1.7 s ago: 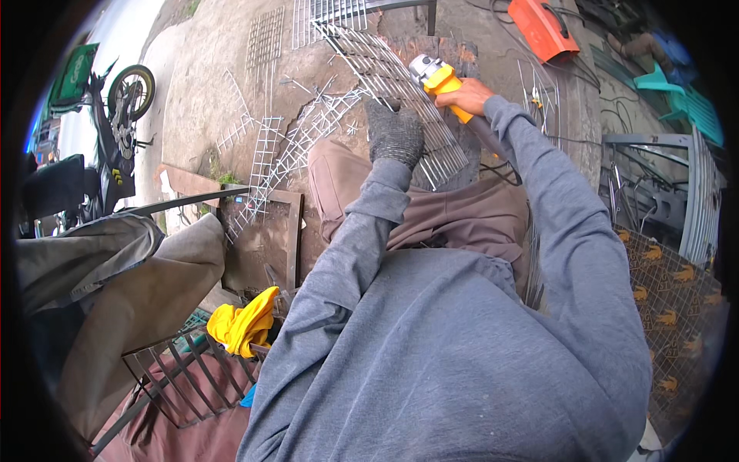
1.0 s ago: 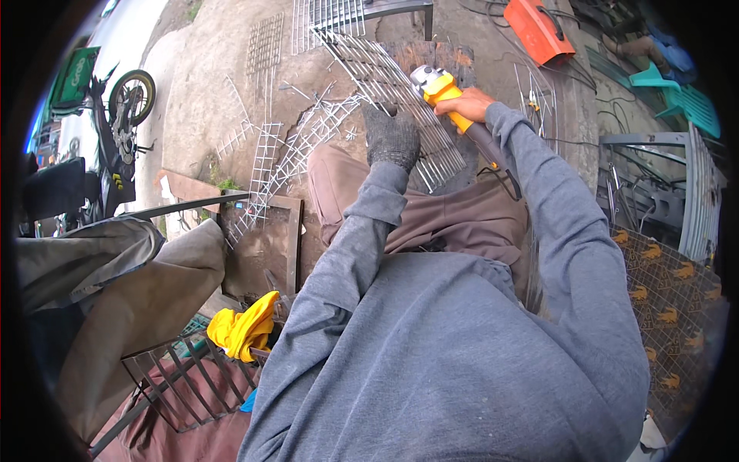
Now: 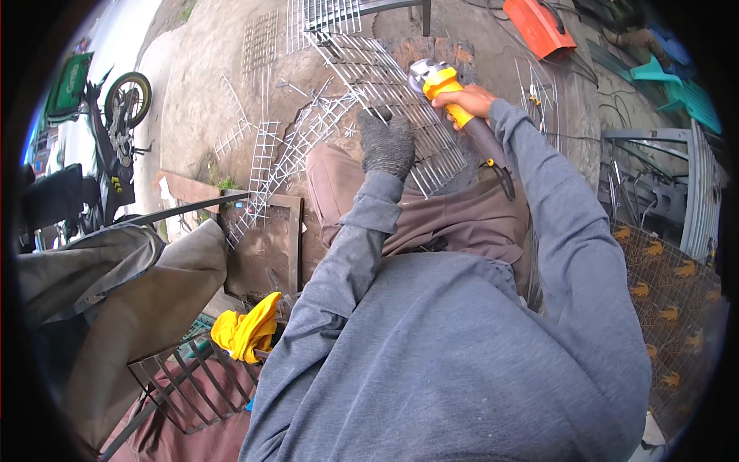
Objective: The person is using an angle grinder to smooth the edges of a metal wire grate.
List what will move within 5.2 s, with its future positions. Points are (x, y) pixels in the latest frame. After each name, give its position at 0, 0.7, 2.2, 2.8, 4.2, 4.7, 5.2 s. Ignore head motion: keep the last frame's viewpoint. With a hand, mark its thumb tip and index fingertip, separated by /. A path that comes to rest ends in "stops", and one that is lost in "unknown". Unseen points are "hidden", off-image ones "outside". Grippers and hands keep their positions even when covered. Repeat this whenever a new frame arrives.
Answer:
yellow angle grinder: (453, 100) (466, 111) (474, 134) (475, 139) (487, 154) (493, 156) (500, 167)
metal wire grate panel: (387, 100) (386, 105) (390, 102) (389, 97) (397, 102) (399, 102) (400, 107)
right hand: (433, 102)/(441, 107) (448, 114)/(453, 118) (459, 148)/(470, 136) (463, 155)/(477, 137) (476, 169)/(487, 150) (479, 169)/(489, 155) (484, 180)/(492, 165)

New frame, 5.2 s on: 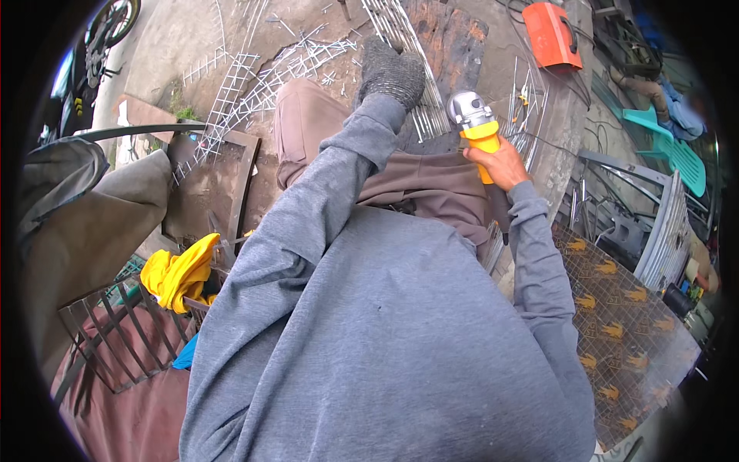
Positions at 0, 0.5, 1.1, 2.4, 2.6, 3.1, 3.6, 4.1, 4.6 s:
yellow angle grinder: (484, 146) (480, 142) (480, 141) (479, 141) (481, 141) (480, 141) (499, 168) (490, 182) (490, 176)
metal wire grate panel: (406, 55) (405, 53) (402, 49) (400, 51) (397, 52) (396, 55) (383, 69) (383, 77) (385, 78)
left hand: (412, 56)/(392, 50) (412, 57)/(394, 50) (411, 57)/(390, 48) (404, 55)/(381, 48) (403, 55)/(380, 48) (396, 63)/(379, 57) (376, 88)/(355, 85) stops
right hand: (466, 153)/(474, 143) (462, 149)/(475, 138) (463, 147)/(471, 140) (463, 147)/(470, 141) (464, 147)/(470, 142) (463, 145)/(466, 136) (479, 172)/(486, 163) (473, 184)/(477, 179) (473, 178)/(478, 172)

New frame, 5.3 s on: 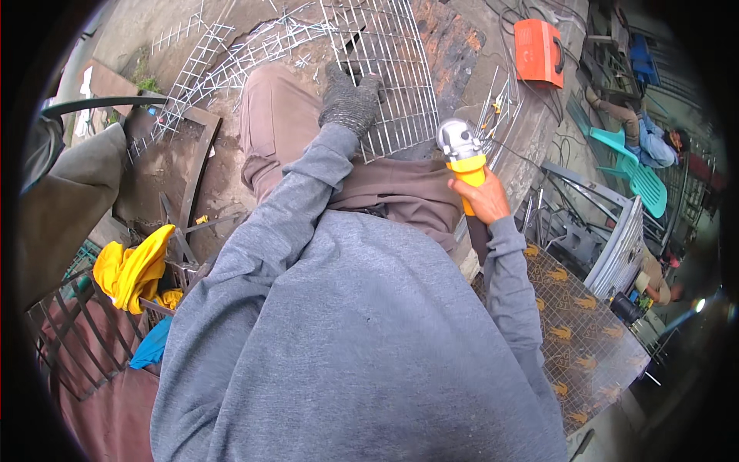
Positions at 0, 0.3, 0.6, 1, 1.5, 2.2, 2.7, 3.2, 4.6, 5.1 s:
yellow angle grinder: (471, 179) (474, 183) (472, 171) (465, 149) (466, 177) (467, 143) (470, 105) (472, 60) (484, 29) (486, 91)
metal wire grate panel: (382, 72) (380, 72) (376, 71) (379, 60) (396, 55) (396, 59) (395, 55) (396, 53) hidden hidden
left hand: (372, 79)/(346, 74) (371, 77)/(349, 73) (370, 82)/(346, 81) (368, 71)/(346, 74) (372, 62)/(330, 53) (370, 67)/(325, 64) (366, 75)/(329, 74) (369, 78)/(329, 77) unknown
right hand: (452, 181)/(462, 170) (456, 186)/(462, 178) (455, 171)/(457, 167) (449, 146)/(449, 146) (448, 179)/(453, 173) (448, 144)/(454, 141) (451, 104)/(456, 107) (453, 54)/(457, 62) (466, 34)/(474, 38) (466, 96)/(475, 95)

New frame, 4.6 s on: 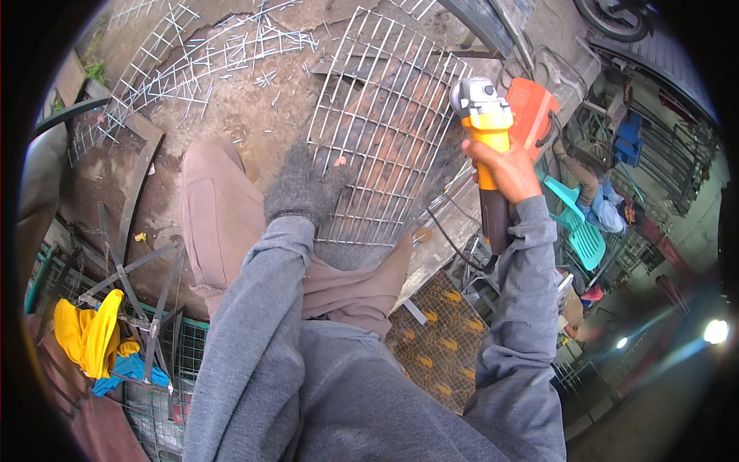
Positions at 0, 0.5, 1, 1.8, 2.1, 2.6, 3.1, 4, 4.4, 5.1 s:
yellow angle grinder: (491, 142) (458, 216) (468, 188) (450, 236) (467, 204) (466, 208) (438, 262) (427, 284) (424, 286) (464, 184)
metal wire grate panel: hidden hidden (384, 129) (386, 133) (385, 133) (386, 135) (385, 138) (382, 144) (380, 143) (379, 127)
right hand: (467, 147)/(473, 141) (435, 222)/(444, 209) (445, 194)/(454, 186) (430, 247)/(444, 231) (446, 215)/(456, 202) (445, 217)/(449, 205) (419, 274)/(428, 253) (411, 295)/(426, 278) (406, 297)/(417, 279) (446, 188)/(449, 180)

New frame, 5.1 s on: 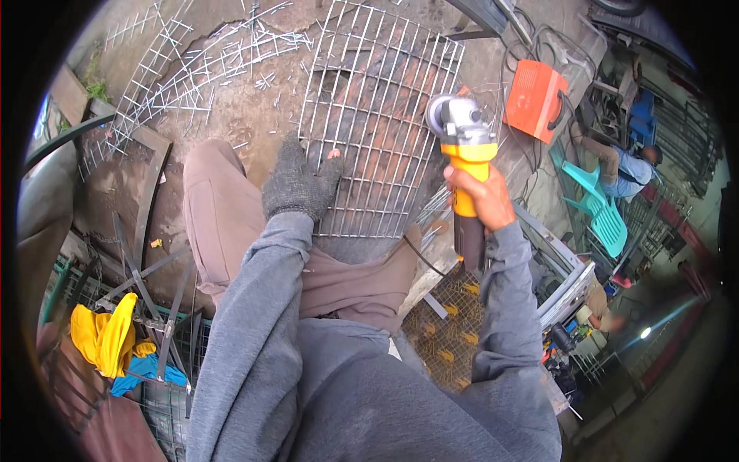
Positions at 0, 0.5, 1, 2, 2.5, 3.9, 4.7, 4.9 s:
yellow angle grinder: (469, 170) (491, 93) (479, 102) (407, 284) (393, 280) (400, 255) (396, 276) (395, 267)
metal wire grate panel: (376, 118) (384, 117) (379, 116) (370, 114) (366, 158) (407, 159) (403, 172) (404, 170)
left hand: (338, 155)/(288, 137) (343, 154)/(295, 137) (344, 154)/(300, 134) (344, 126)/(310, 98) (348, 173)/(315, 140) (412, 188)/(385, 154) (404, 192)/(373, 157) (403, 194)/(374, 163)
right hand: (449, 174)/(454, 166) (472, 86)/(472, 89) (455, 101)/(464, 98) (389, 290)/(405, 269) (377, 289)/(393, 270) (382, 268)/(400, 248) (380, 289)/(395, 268) (378, 281)/(391, 259)

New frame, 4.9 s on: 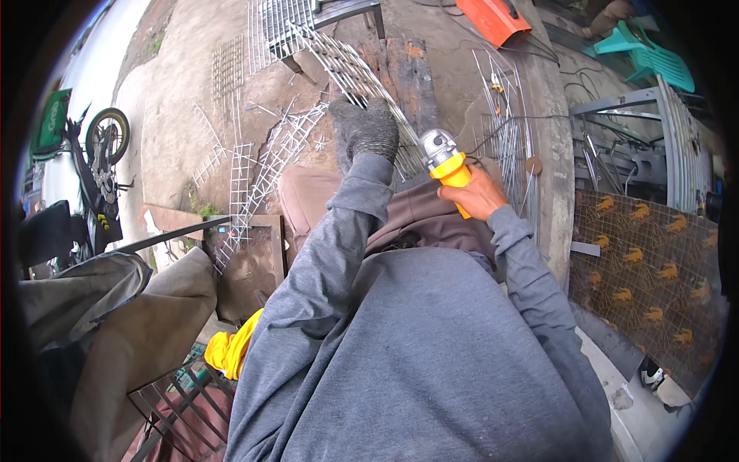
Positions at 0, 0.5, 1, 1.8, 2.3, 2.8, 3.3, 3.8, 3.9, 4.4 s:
yellow angle grinder: (455, 177) (442, 154) (429, 134) (438, 142) (434, 134) (435, 137) (428, 133) (452, 145) (454, 148) (446, 145)
metal wire grate panel: (364, 92) (364, 93) (361, 91) (362, 92) (364, 95) (361, 97) (365, 100) (359, 115) (361, 116) (361, 107)
left hand: (376, 103)/(350, 103) (372, 100)/(348, 100) (372, 97)/(348, 98) (374, 98)/(347, 100) (375, 98)/(347, 100) (367, 102)/(344, 104) (357, 102)/(336, 106) (358, 124)/(333, 123) (362, 120)/(334, 117) (378, 130)/(361, 100)
right hand: (443, 192)/(453, 178) (430, 168)/(443, 156) (418, 152)/(433, 142) (428, 159)/(437, 150) (423, 150)/(437, 137) (425, 154)/(436, 142) (419, 148)/(430, 139) (440, 158)/(446, 149) (438, 159)/(445, 149) (432, 158)/(448, 145)

